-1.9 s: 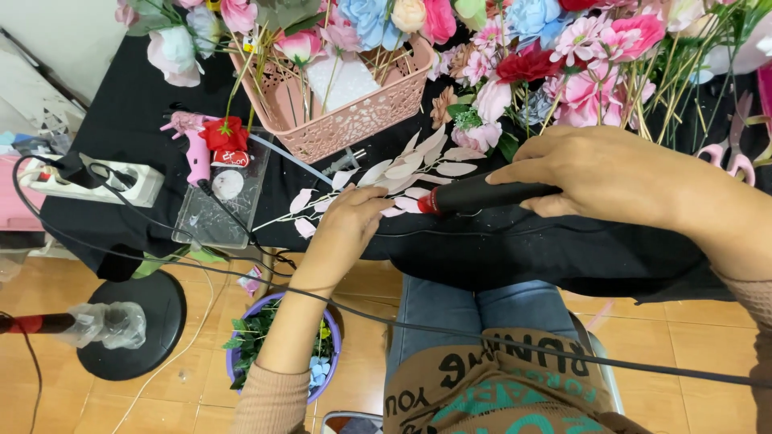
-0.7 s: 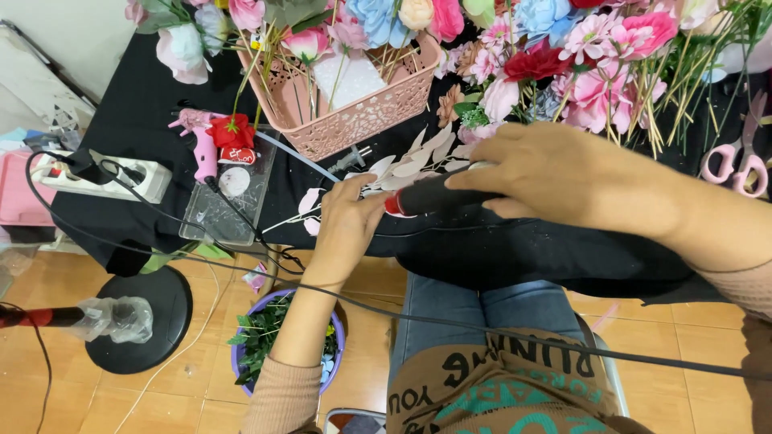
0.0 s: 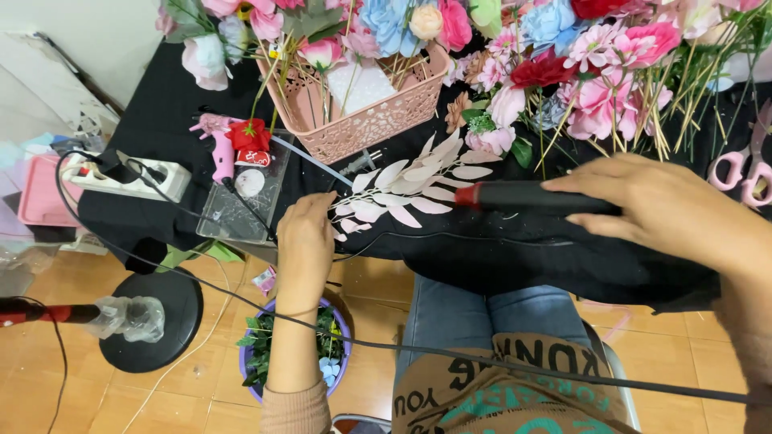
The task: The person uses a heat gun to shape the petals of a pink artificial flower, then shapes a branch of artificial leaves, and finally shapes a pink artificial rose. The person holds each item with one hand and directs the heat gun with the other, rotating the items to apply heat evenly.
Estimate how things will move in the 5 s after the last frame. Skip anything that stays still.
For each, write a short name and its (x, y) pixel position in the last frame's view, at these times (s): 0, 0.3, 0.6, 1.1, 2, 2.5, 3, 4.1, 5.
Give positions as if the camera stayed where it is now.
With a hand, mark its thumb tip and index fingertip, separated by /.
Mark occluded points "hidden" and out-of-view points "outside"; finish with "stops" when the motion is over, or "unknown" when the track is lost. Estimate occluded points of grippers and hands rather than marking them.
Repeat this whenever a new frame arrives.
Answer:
black heat gun with red nozzle: (540, 197) (577, 217) (580, 233) (530, 290) (543, 290) (533, 287) (539, 298) (551, 291) (583, 280)
pale pink artificial leaf branch: (404, 187) (400, 187) (405, 161) (454, 121) (388, 135) (374, 139) (400, 116) (500, 132) (453, 140)
left hand: (318, 224)/(334, 193) (323, 213)/(330, 205) (320, 215)/(325, 200) (427, 236)/(419, 231) (450, 237)/(420, 228) (450, 233)/(419, 247) (456, 230)/(426, 243) (468, 246)/(470, 244) (468, 251)/(461, 229)
right hand: (578, 224)/(551, 186) (611, 249)/(608, 198) (619, 273)/(584, 227) (563, 330)/(554, 279) (563, 331)/(563, 281) (557, 336)/(561, 286) (561, 341)/(567, 291) (567, 338)/(576, 287) (596, 332)/(614, 280)

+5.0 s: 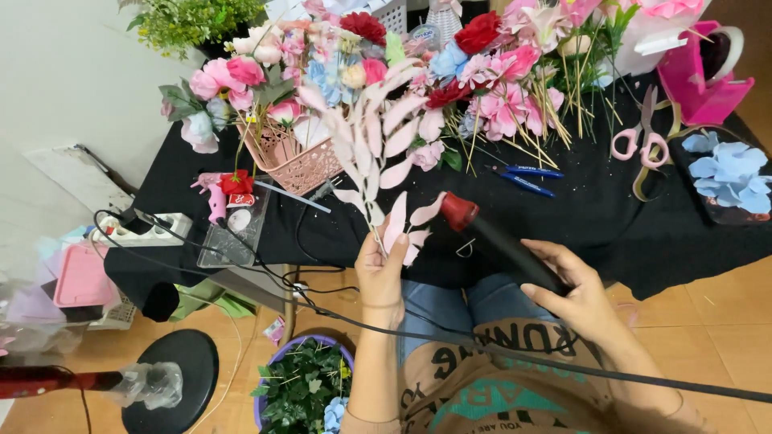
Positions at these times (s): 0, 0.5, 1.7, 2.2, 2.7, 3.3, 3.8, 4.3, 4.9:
black heat gun with red nozzle: (504, 246) (486, 267) (475, 228) (492, 230) (494, 227) (509, 260) (497, 259) (485, 257) (492, 243)
pale pink artificial leaf branch: (372, 151) (344, 148) (383, 155) (377, 158) (423, 167) (358, 159) (366, 148) (421, 152) (403, 170)
left hand: (402, 235)/(395, 219) (402, 227)/(386, 214) (445, 241)/(426, 221) (435, 242)/(429, 232) (447, 257)/(445, 250) (408, 229)/(405, 229) (407, 231)/(404, 226) (404, 242)/(403, 234) (399, 261)/(414, 238)
right hand: (524, 287)/(528, 241) (509, 305)/(508, 259) (490, 265)/(472, 251) (506, 268)/(485, 246) (509, 260)/(489, 252) (529, 299)/(526, 250) (518, 298)/(517, 251) (506, 295)/(505, 252) (523, 283)/(520, 235)

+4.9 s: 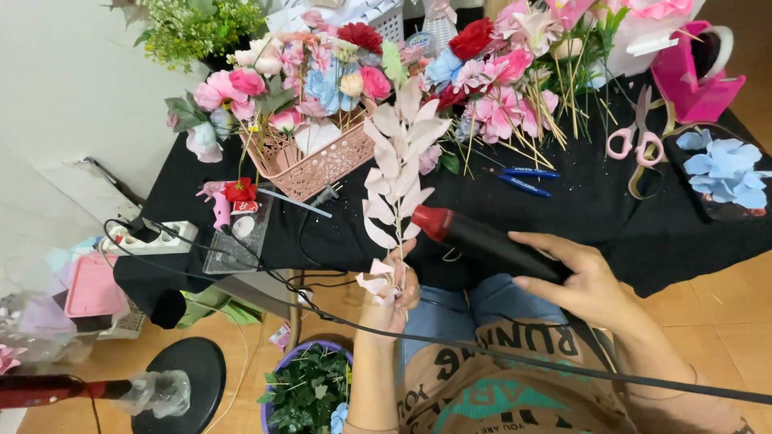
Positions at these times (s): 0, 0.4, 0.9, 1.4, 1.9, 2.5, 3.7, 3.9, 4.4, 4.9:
black heat gun with red nozzle: (489, 244) (504, 222) (505, 207) (549, 198) (529, 224) (496, 230) (487, 201) (497, 180) (441, 190) hidden
pale pink artificial leaf branch: (401, 175) (400, 194) (411, 203) (403, 203) (414, 210) (405, 191) (397, 176) (368, 179) (389, 173) (419, 169)
left hand: (399, 264)/(413, 242) (399, 282)/(415, 258) (399, 277)/(405, 253) (378, 275)/(378, 257) (383, 277)/(380, 264) (392, 262)/(387, 247) (388, 256)/(389, 249) (368, 259)/(368, 251) (382, 252)/(380, 245) (421, 251)/(412, 241)
right hand: (520, 282)/(515, 236) (523, 263)/(517, 213) (512, 249)/(513, 202) (549, 247)/(557, 201) (541, 265)/(538, 218) (511, 265)/(506, 224) (503, 246)/(506, 192) (520, 218)/(520, 173) (463, 212)/(462, 178) (432, 201)/(433, 204)

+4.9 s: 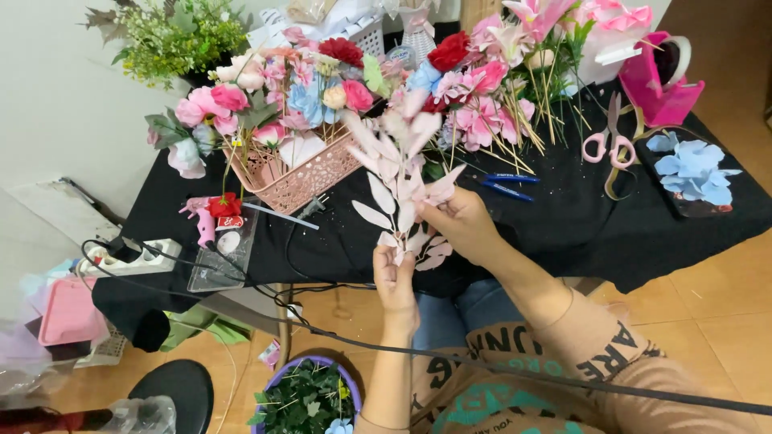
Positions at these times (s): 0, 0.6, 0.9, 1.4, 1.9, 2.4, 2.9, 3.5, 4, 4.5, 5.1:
pale pink artificial leaf branch: (404, 175) (401, 175) (438, 189) (406, 183) (418, 192) (390, 155) (398, 157) (423, 112) (506, 31) (501, 49) (500, 61)
left hand: (410, 257)/(400, 247) (389, 214)/(386, 201) (421, 218)/(414, 201) (400, 221)/(394, 226) (405, 220)/(401, 218) (382, 205)/(380, 195) (429, 241)/(424, 240) (424, 226)/(410, 199) (384, 216)/(387, 205) (374, 212)/(379, 204) (293, 162)/(295, 157)
right hand: (418, 206)/(419, 209) (421, 205)/(419, 198) (422, 213)/(432, 206) (419, 205)/(420, 202) (433, 205)/(436, 193) (421, 256)/(419, 252) (424, 254)/(423, 248) (459, 230)/(462, 224) (522, 118)/(522, 108) (523, 144)/(517, 129) (524, 161)/(525, 145)

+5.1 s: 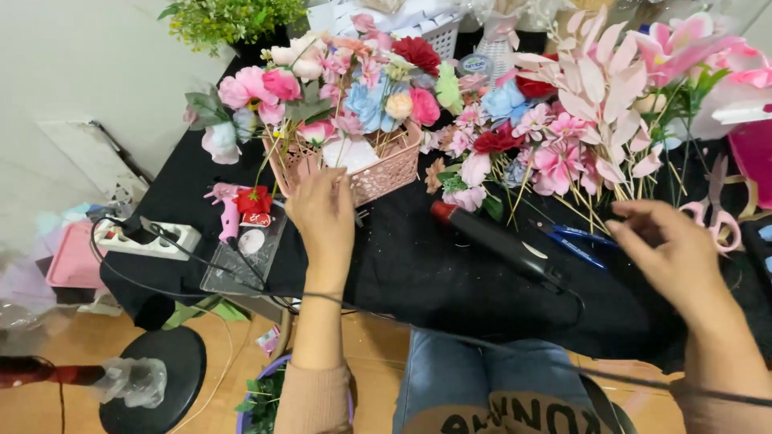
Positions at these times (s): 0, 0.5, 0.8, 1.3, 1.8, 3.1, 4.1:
black heat gun with red nozzle: (497, 244) (488, 237) (491, 236) (514, 300) (517, 333) (519, 335) (549, 316)
light pink artificial rose on a stick: (349, 123) (349, 123) (332, 103) (391, 224) (420, 286) (423, 299) (427, 300)
left hand: (344, 180)/(347, 174) (335, 147)/(338, 150) (327, 126)/(327, 124) (409, 242)/(400, 233) (430, 314)/(423, 297) (414, 324)/(414, 304) (417, 322)/(418, 308)
right hand: (612, 228)/(615, 208) (510, 275)/(513, 229) (510, 272)/(515, 232) (535, 355)/(544, 297) (546, 387)/(548, 334) (557, 392)/(556, 336) (579, 378)/(583, 323)

